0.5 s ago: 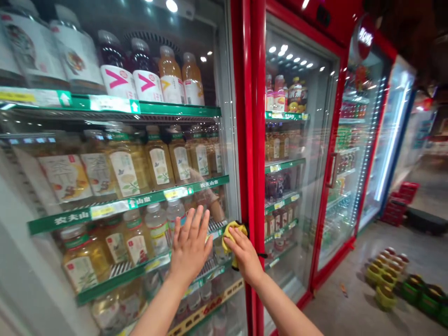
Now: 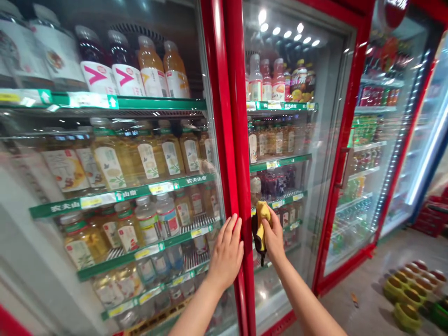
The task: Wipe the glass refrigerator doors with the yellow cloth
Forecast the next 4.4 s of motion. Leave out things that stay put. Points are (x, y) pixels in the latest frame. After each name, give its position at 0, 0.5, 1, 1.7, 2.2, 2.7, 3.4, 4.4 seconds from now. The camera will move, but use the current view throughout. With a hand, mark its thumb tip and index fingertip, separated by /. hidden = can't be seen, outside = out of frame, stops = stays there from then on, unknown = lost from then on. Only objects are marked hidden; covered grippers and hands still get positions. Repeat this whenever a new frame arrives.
yellow cloth with black trim: (262, 224) (259, 233) (255, 233) (308, 285) outside outside outside outside
red-framed glass refrigerator door: (294, 166) (294, 166) (296, 170) (334, 193) (445, 209) outside (435, 125) (418, 108)
left hand: (238, 240)/(242, 218) (248, 213)/(257, 199) (260, 194)/(257, 197) (312, 234)/(312, 230) outside outside outside outside
right hand: (263, 217)/(264, 206) (257, 222)/(254, 213) (252, 219)/(249, 213) (302, 261)/(300, 244) outside unknown

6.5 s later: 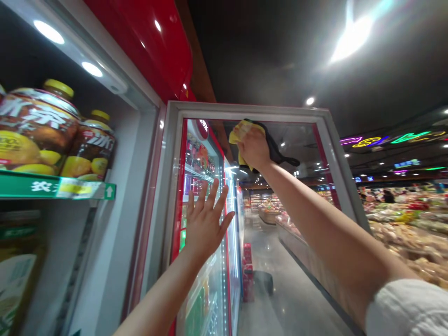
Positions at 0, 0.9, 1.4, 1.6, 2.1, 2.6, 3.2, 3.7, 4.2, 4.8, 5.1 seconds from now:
yellow cloth with black trim: (248, 141) (222, 146) (207, 137) (195, 154) (194, 185) (200, 188) (222, 152) (265, 150) (310, 151) (314, 178) (354, 163)
red-framed glass refrigerator door: (259, 238) (267, 242) (261, 242) (263, 252) (276, 261) (275, 272) (279, 259) (272, 261) (270, 264) (257, 248) (253, 242)
left hand: (233, 212)/(228, 185) (222, 234)/(220, 204) (222, 236)/(219, 205) (221, 237)/(216, 208) (171, 257)/(173, 234) (177, 243)/(171, 212) (192, 207)/(188, 179) (212, 202)/(210, 175) (229, 206)/(228, 179) (255, 199)/(254, 173) (265, 198)/(264, 170)
right hand: (238, 143)/(233, 131) (207, 146)/(201, 143) (193, 136)/(189, 130) (181, 160)/(178, 155) (171, 187)/(173, 188) (178, 194)/(171, 182) (208, 157)/(203, 144) (243, 156)/(242, 140) (281, 149)/(286, 132) (292, 173)/(294, 153) (324, 155)/(328, 138)

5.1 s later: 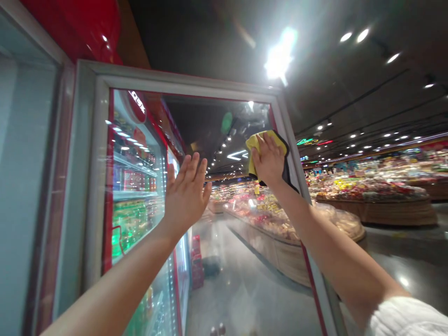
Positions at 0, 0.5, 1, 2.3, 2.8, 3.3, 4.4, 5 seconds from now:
yellow cloth with black trim: (267, 155) (270, 156) (274, 166) (276, 160) (270, 161) (256, 157) (228, 186) (220, 184)
red-framed glass refrigerator door: (199, 219) (197, 209) (196, 203) (194, 205) (191, 209) (194, 213) (203, 226) (208, 232)
left hand: (209, 182)/(209, 159) (222, 183)/(222, 161) (229, 184)/(230, 163) (226, 184)/(228, 163) (228, 185)/(230, 162) (223, 189)/(227, 169) (199, 212)/(195, 185) (173, 228)/(166, 199)
right hand: (251, 149)/(255, 137) (257, 150)/(262, 139) (268, 160)/(267, 148) (267, 161)/(259, 148) (263, 157)/(261, 145) (247, 154)/(245, 142) (217, 191)/(207, 178) (207, 191)/(196, 178)

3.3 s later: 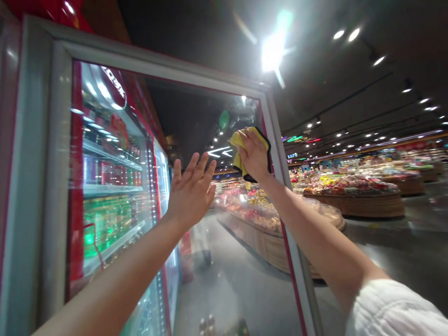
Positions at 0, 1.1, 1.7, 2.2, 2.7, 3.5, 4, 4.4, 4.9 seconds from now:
yellow cloth with black trim: (249, 151) (218, 180) (211, 179) (193, 182) (175, 191) (82, 160) (77, 193) (116, 166) (143, 182)
red-framed glass refrigerator door: (181, 210) (191, 224) (196, 231) (204, 234) (208, 237) (210, 225) (202, 234) (212, 235) (216, 233)
left hand: (214, 184)/(218, 162) (186, 209)/(182, 179) (156, 227)/(146, 194) (134, 245)/(120, 211) (106, 272)/(98, 233) (77, 311)/(73, 265) (36, 310)/outside (17, 303)/outside (39, 298)/(43, 246)
right hand: (240, 148)/(238, 135) (207, 186)/(196, 171) (195, 186)/(183, 171) (178, 191)/(159, 180) (153, 199)/(137, 193) (31, 170)/(12, 159) (39, 223)/(4, 215) (81, 180)/(69, 158) (112, 208)/(101, 183)

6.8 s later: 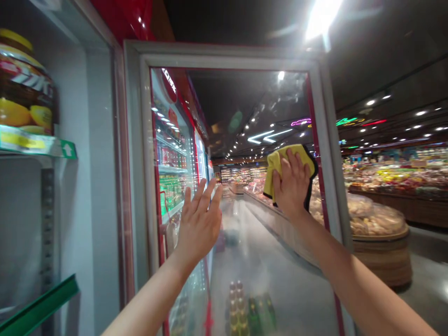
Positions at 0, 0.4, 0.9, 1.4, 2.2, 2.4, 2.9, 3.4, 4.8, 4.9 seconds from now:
yellow cloth with black trim: (290, 171) (300, 166) (305, 162) (310, 165) (326, 142) (329, 161) (325, 125) (340, 220) (306, 182) (293, 194)
red-framed glass refrigerator door: (239, 198) (234, 192) (226, 183) (226, 174) (230, 171) (229, 173) (229, 174) (235, 175) (223, 174) (222, 175)
left hand: (218, 209)/(226, 185) (240, 206)/(249, 183) (251, 207)/(261, 185) (266, 208)/(278, 186) (272, 214)/(279, 191) (272, 215)/(278, 192) (272, 215)/(279, 193) (274, 215)/(282, 192) (260, 227)/(264, 203) (259, 229)/(262, 206)
right hand: (273, 172)/(274, 154) (286, 167)/(288, 150) (292, 161)/(294, 144) (304, 165)/(303, 149) (321, 150)/(316, 133) (325, 170)/(320, 152) (323, 128)/(317, 113) (337, 221)/(333, 203) (297, 181)/(295, 163) (282, 199)/(279, 180)

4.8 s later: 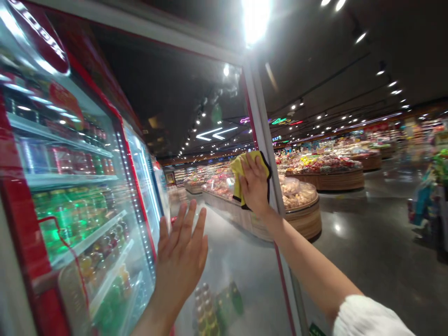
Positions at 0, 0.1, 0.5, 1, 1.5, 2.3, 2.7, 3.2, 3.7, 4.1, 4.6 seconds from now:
yellow cloth with black trim: (250, 177) (240, 191) (241, 176) (232, 188) (216, 188) (172, 231) (120, 264) (104, 283) (94, 311) (84, 300) (35, 238)
red-framed glass refrigerator door: (150, 182) (149, 183) (158, 187) (165, 196) (172, 210) (188, 209) (192, 213) (192, 215) (194, 213) (195, 215) (186, 214)
left hand: (208, 236)/(208, 209) (207, 239)/(206, 212) (193, 248)/(190, 221) (171, 265)/(162, 238) (151, 282)/(143, 252) (107, 320)/(73, 290) outside/(25, 326) outside outside outside outside
right hand: (242, 177)/(239, 159) (230, 198)/(225, 179) (231, 177)/(229, 159) (217, 188)/(219, 168) (203, 193)/(196, 174) (152, 261)/(126, 247) (104, 306)/(55, 304) (83, 333)/outside outside outside outside

